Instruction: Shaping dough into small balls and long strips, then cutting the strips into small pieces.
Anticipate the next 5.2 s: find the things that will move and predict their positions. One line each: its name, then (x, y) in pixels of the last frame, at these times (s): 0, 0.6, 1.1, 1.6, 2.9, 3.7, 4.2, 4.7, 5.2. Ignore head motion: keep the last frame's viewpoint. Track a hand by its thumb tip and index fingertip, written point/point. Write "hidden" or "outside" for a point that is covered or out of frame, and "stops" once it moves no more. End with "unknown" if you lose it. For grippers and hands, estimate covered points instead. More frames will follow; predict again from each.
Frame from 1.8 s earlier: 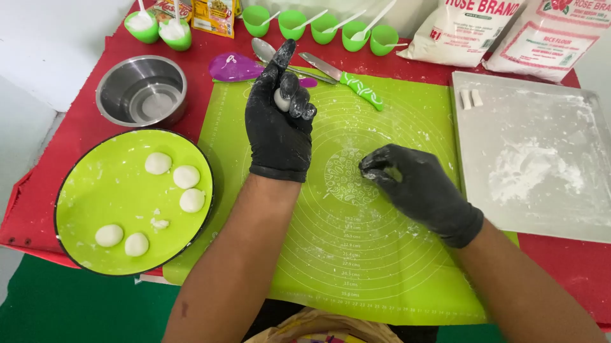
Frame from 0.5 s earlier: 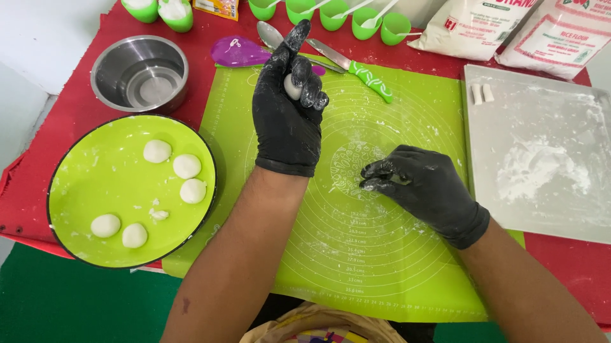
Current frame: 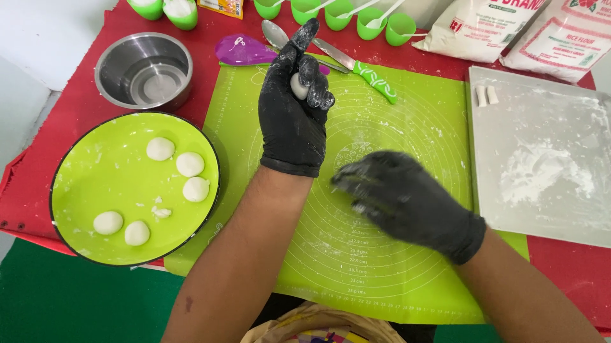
small piece of white dough: (299, 87) (299, 87) (300, 89) (304, 88) (303, 91) (322, 97) (337, 104) (336, 106) (342, 111)
left hand: (297, 56)/(310, 25) (297, 58)/(310, 27) (299, 60)/(313, 30) (301, 60)/(315, 31) (301, 59)/(317, 32) (308, 74)/(330, 53) (312, 76)/(353, 57) (320, 72)/(359, 56) (315, 72)/(353, 56)
right hand: (347, 203)/(333, 185) (363, 185)/(361, 181) (373, 181)/(364, 170) (373, 185)/(361, 165) (382, 181)/(373, 166) (400, 172)/(396, 153) (351, 93)/(349, 80) (353, 108)/(344, 97) (345, 115)/(346, 87)

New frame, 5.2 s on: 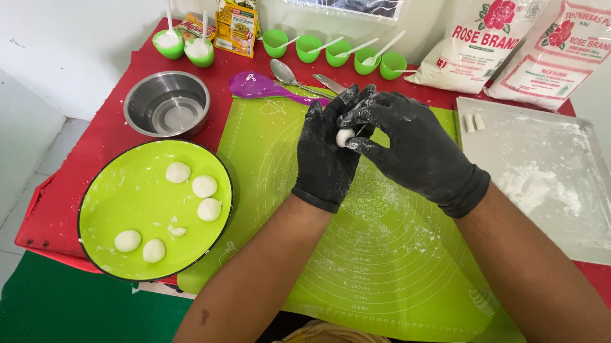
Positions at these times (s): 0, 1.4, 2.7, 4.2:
small piece of white dough: (345, 137) hidden hidden (369, 165)
left hand: (319, 103)/(354, 89) (329, 113)/(360, 103) (314, 117)/(356, 105) (328, 115)/(368, 101)
right hand: (347, 140)/(348, 117) (331, 134)/(307, 97) (355, 179)/(333, 128) (362, 168)/(361, 149)

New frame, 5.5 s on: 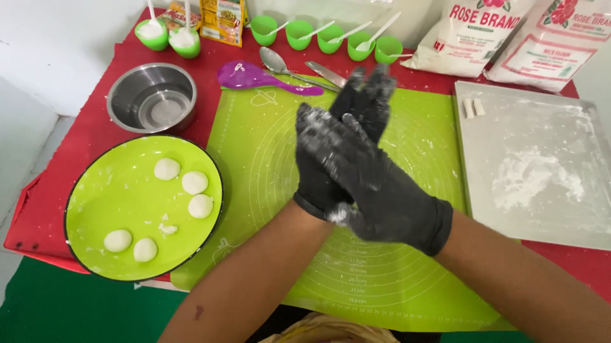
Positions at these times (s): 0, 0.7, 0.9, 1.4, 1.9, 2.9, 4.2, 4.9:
small piece of white dough: hidden (357, 180) (374, 190) (374, 194) (374, 194) (374, 194) hidden (367, 192)
left hand: (313, 103)/(362, 88) (272, 106)/(302, 67) (296, 95)/(310, 58) (357, 101)/(367, 61) (322, 255)/(321, 215) (320, 256)/(314, 214) (334, 251)/(322, 193) (332, 243)/(321, 190)
right hand: (333, 212)/(307, 144) (353, 187)/(350, 169) (365, 205)/(360, 174) (386, 207)/(378, 174) (510, 286)/(509, 262) (503, 302)/(529, 278) (392, 207)/(359, 193) (369, 203)/(359, 175)

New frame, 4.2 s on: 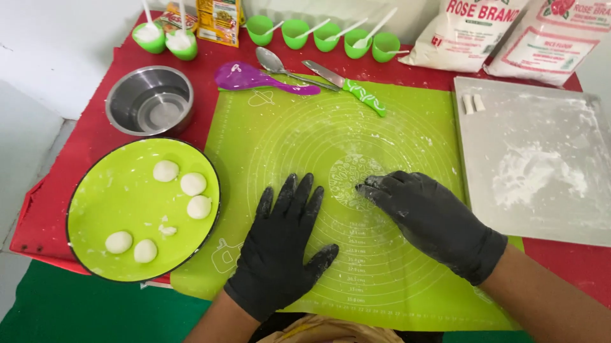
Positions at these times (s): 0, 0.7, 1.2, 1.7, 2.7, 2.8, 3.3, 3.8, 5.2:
small piece of white dough: hidden (368, 188) (381, 213) hidden hidden hidden hidden (370, 204) (387, 219)
left hand: (336, 247)/(323, 189) (334, 240)/(322, 186) (331, 237)/(316, 182) (330, 234)/(302, 176) (329, 234)/(302, 176) (328, 233)/(300, 177) (324, 226)/(283, 176) (325, 229)/(288, 175) (322, 225)/(283, 171)
right hand: (395, 203)/(361, 189) (370, 199)/(360, 171) (396, 240)/(385, 209) (313, 182)/(305, 129) (371, 260)/(358, 199) (347, 233)/(332, 179) (287, 152)/(267, 114) (389, 285)/(372, 216) (407, 286)/(387, 218)

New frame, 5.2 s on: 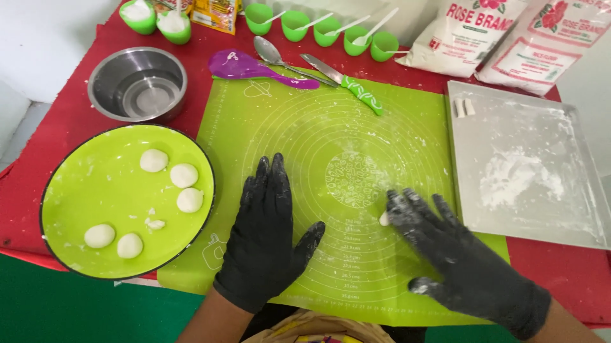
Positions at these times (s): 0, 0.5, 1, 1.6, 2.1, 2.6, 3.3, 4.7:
small piece of white dough: (386, 218) (349, 192) (310, 165) (356, 202) stops
left hand: (321, 223)/(284, 166) (319, 222)/(274, 163) (312, 219)/(265, 164) (315, 220)/(274, 163) (301, 215)/(255, 161) (303, 219)/(263, 163) (310, 217)/(267, 163) (309, 217)/(266, 163)
right hand: (403, 285)/(386, 217) (323, 221)/(306, 165) (282, 135)/(258, 89) (416, 268)/(415, 199) (280, 191)/(262, 139) (329, 234)/(304, 168) (362, 270)/(346, 204) (399, 287)/(390, 224)

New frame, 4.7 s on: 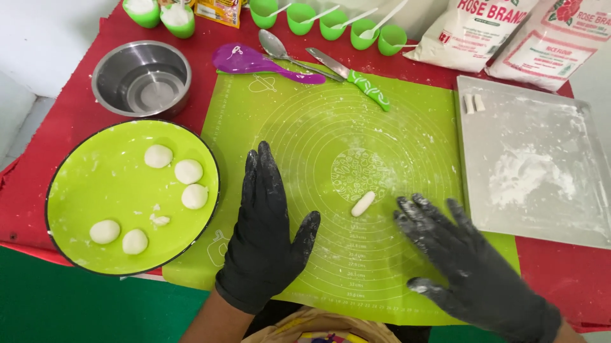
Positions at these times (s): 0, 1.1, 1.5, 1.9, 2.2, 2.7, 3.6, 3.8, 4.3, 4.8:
small piece of white dough: (363, 203) (295, 158) (344, 182) hidden hidden hidden (342, 199) (324, 183) (282, 146) (329, 173)
left hand: (315, 214)/(272, 159) (309, 213)/(258, 160) (318, 217)/(281, 161) (313, 215)/(273, 161) (309, 214)/(258, 163) (310, 214)/(254, 165) (311, 214)/(262, 162) (305, 214)/(257, 166) (306, 215)/(251, 162) (309, 214)/(258, 160)
right hand: (406, 285)/(398, 221) (296, 191)/(276, 133) (403, 267)/(390, 198) (335, 234)/(319, 174) (262, 163)/(243, 118) (254, 137)/(234, 90) (360, 262)/(343, 198) (319, 216)/(292, 157) (239, 116)/(217, 74) (358, 260)/(336, 200)

